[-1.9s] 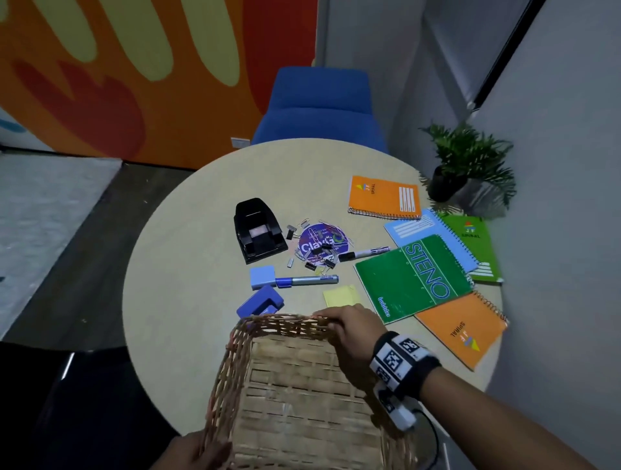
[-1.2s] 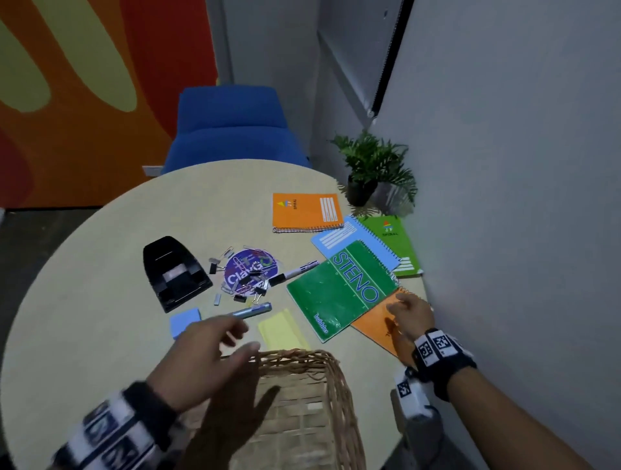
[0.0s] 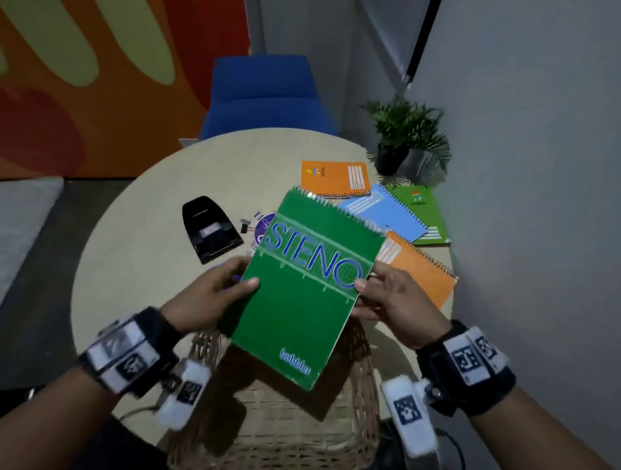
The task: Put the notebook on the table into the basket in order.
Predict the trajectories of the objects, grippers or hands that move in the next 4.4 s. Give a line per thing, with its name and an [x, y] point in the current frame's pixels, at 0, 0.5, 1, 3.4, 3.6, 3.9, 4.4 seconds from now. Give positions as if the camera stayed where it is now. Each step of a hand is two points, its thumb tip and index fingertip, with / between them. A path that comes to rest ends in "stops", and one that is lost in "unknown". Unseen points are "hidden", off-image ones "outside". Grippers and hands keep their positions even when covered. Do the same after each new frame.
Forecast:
wicker basket: [275, 407] [275, 407] [286, 369] hidden hidden hidden [279, 372]
green steno notebook: [303, 286] [250, 383] [251, 379] hidden hidden hidden [233, 440]
light blue spiral notebook: [384, 215] [384, 215] [384, 215] [383, 214] [374, 225] [349, 255] [232, 370]
lime green spiral notebook: [422, 213] [422, 213] [422, 213] [422, 213] [410, 208] [406, 208] [406, 277]
left hand: [265, 281]/[271, 269] [215, 393]/[205, 403] [271, 414]/[276, 373] [394, 227]/[393, 233] [375, 222]/[380, 218] [331, 244]/[339, 228] [194, 383]/[207, 357]
right hand: [351, 281]/[353, 284] [285, 352]/[290, 355] [307, 329]/[311, 326] [427, 255]/[437, 255] [417, 238]/[439, 240] [396, 225]/[446, 221] [427, 311]/[466, 307]

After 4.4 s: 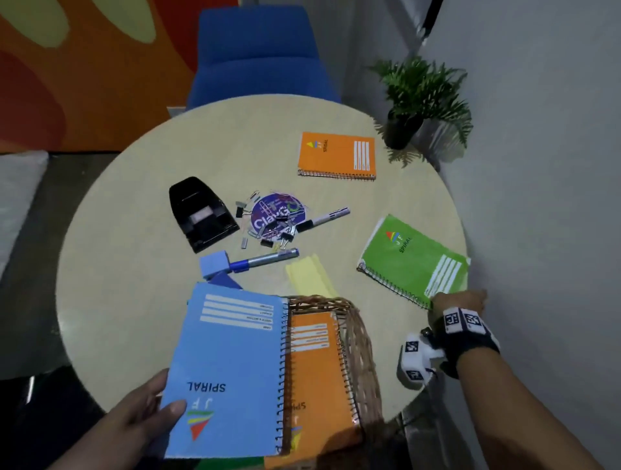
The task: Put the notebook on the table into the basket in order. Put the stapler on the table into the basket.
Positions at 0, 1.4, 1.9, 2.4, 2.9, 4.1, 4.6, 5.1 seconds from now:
light blue spiral notebook: [231, 371] [237, 393] [224, 458] stops
lime green spiral notebook: [414, 262] [312, 397] [305, 400] stops
orange spiral notebook: [337, 155] [337, 155] [337, 155] [338, 153] [336, 136] [242, 378] [237, 384] [237, 384]
left hand: [184, 408]/[201, 366] [236, 404]/[242, 372] [283, 224]/[281, 219] [314, 160]/[295, 154] [318, 171]/[308, 180] [247, 450]/[263, 414] [180, 418]/[200, 371] [116, 456]/[118, 422]
right hand: [438, 301]/[481, 296] [328, 319]/[326, 319] [366, 205]/[372, 201] [362, 169]/[369, 173] [366, 132]/[363, 130] [289, 367]/[267, 338] [200, 200]/[212, 193] [207, 201]/[217, 201]

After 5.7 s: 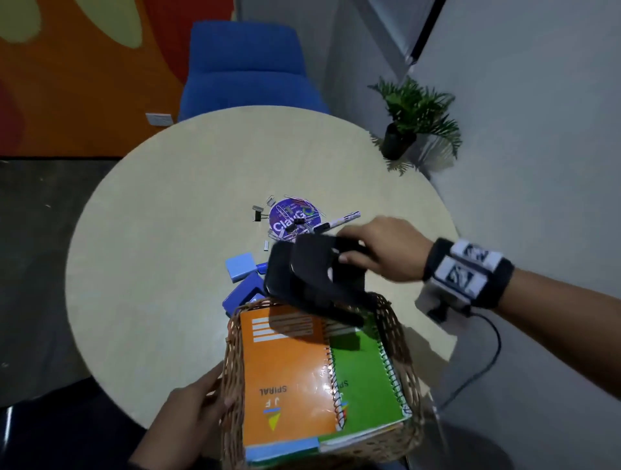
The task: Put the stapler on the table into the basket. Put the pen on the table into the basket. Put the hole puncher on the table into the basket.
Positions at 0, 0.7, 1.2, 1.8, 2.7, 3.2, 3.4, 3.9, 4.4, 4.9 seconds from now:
large black hole puncher: [318, 276] [347, 347] [350, 342] stops
silver marker with blue cap: [263, 267] [263, 267] [296, 259] [302, 249] [241, 378] stops
white marker with black cap: [337, 222] [337, 222] [330, 225] [341, 216] [258, 362] stops
small blue hole puncher: [244, 294] [244, 294] [244, 294] [244, 294] [244, 294] [240, 298] [238, 298] [348, 334] [381, 402] [383, 388]
light blue sticky note pad: [241, 266] [241, 266] [241, 266] [241, 266] [241, 266] [241, 259] [239, 262] [209, 270] [262, 322] [349, 394]
left hand: [238, 394]/[240, 352] [236, 401]/[245, 371] [291, 259]/[279, 252] [294, 250]/[288, 247] [221, 344]/[213, 335] [240, 264]/[237, 256] [236, 270]/[234, 261] [211, 274]/[205, 260] [255, 334]/[262, 318] [354, 411]/[346, 390]
right hand: [340, 256]/[340, 244] [370, 337]/[363, 317] [341, 219]/[338, 208] [351, 219]/[354, 217] [259, 348]/[269, 360] [256, 287]/[235, 280] [248, 287]/[239, 279] [372, 316]/[357, 321] [393, 379]/[381, 377] [413, 370]/[412, 364]

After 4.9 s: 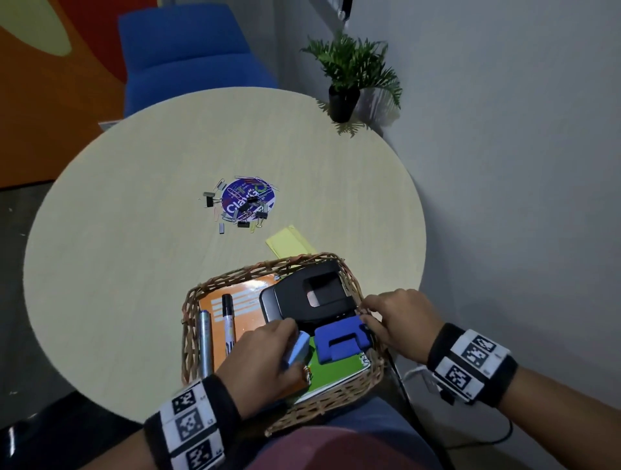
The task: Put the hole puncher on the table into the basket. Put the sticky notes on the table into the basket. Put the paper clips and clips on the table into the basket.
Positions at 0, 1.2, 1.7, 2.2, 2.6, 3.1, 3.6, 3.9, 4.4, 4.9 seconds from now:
wicker basket: [281, 341] [296, 350] stops
light blue sticky note pad: [298, 348] [310, 350] stops
yellow sticky note pad: [289, 243] [289, 243] [290, 239] [301, 257] [303, 262] [298, 262] [301, 256] stops
black binder clip: [210, 201] [210, 201] [210, 201] [210, 201] [210, 201] [210, 201] [210, 201] [210, 198] [207, 191] [207, 256]
black binder clip: [261, 215] [261, 215] [261, 215] [261, 215] [261, 215] [261, 215] [260, 213] [259, 212] [258, 209] [258, 202]
left hand: [303, 362]/[296, 344] [169, 295]/[154, 286] [157, 370]/[145, 351] [167, 345]/[157, 335] [172, 336]/[161, 328] [170, 320]/[163, 317] [199, 198]/[198, 189] [209, 203]/[209, 192] [209, 199]/[206, 192] [214, 262]/[215, 251]
right hand: [362, 316]/[365, 311] [293, 240]/[278, 223] [291, 219]/[292, 221] [333, 250]/[331, 248] [339, 254]/[322, 242] [311, 256]/[305, 256] [255, 211]/[252, 212] [262, 220]/[266, 220] [257, 207]/[254, 203] [255, 206]/[256, 201]

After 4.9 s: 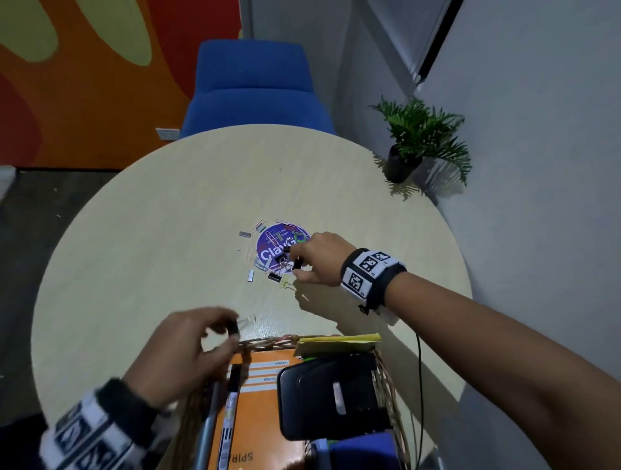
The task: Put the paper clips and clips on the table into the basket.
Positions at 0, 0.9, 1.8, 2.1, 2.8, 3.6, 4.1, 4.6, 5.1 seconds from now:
black binder clip: [234, 328] [244, 436] stops
black binder clip: [298, 263] [267, 418] hidden hidden hidden [272, 425] stops
black binder clip: [289, 251] [289, 251] hidden hidden [296, 249] [260, 377] [259, 404] stops
black binder clip: [280, 258] [280, 258] [283, 256] [282, 259] [269, 254] [256, 428] stops
black binder clip: [275, 277] [275, 277] [275, 277] [275, 277] [275, 277] [275, 277] [274, 279] [272, 274] [287, 253]
silver strip of staples: [245, 235] [245, 235] [245, 235] [245, 235] [245, 235] [245, 235] [245, 235] [239, 246] [229, 261]
left hand: [240, 340]/[243, 322] [166, 399]/[164, 379] [278, 257]/[284, 255] [275, 261]/[282, 258] [266, 254]/[267, 245] [218, 373]/[222, 353] [222, 263]/[220, 257] [242, 233]/[244, 233] [234, 259]/[234, 251]
right hand: [295, 269]/[296, 261] [258, 432]/[257, 409] [297, 251]/[290, 250] [294, 250]/[289, 249] [294, 244]/[295, 238] [256, 395]/[244, 390] [272, 282]/[270, 277] [274, 275]/[268, 268] [291, 256]/[281, 248]

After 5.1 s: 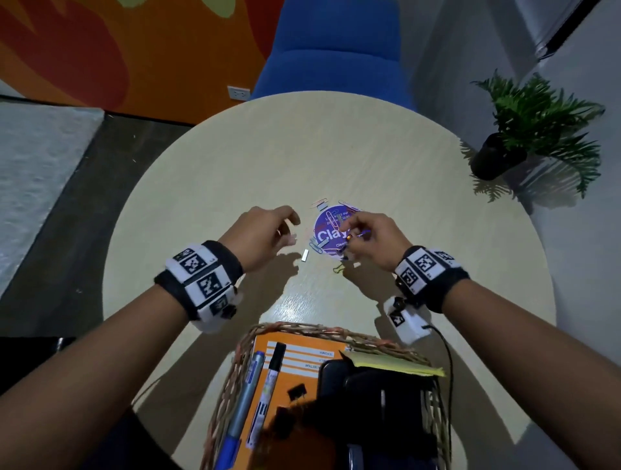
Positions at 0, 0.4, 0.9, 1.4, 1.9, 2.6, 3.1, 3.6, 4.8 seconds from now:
black binder clip: [347, 239] [320, 302] [281, 436] stops
silver strip of staples: [290, 238] [293, 316] [299, 439] stops
silver strip of staples: [305, 255] [305, 255] [305, 255] [302, 247] [300, 237] [297, 305] [295, 366] stops
left hand: [295, 237]/[296, 228] [289, 441]/[300, 410] [280, 262]/[279, 258] [318, 263]/[302, 255] [303, 245]/[303, 250] [264, 317]/[270, 309] [329, 243]/[328, 241] [344, 243]/[346, 241] [273, 240]/[273, 239]
right hand: [353, 244]/[344, 234] [324, 304]/[315, 306] [336, 309]/[322, 298] [371, 251]/[365, 248] [377, 246]/[371, 242] [315, 369]/[302, 365] [363, 258]/[363, 259] [378, 261]/[378, 264] [343, 253]/[332, 250]

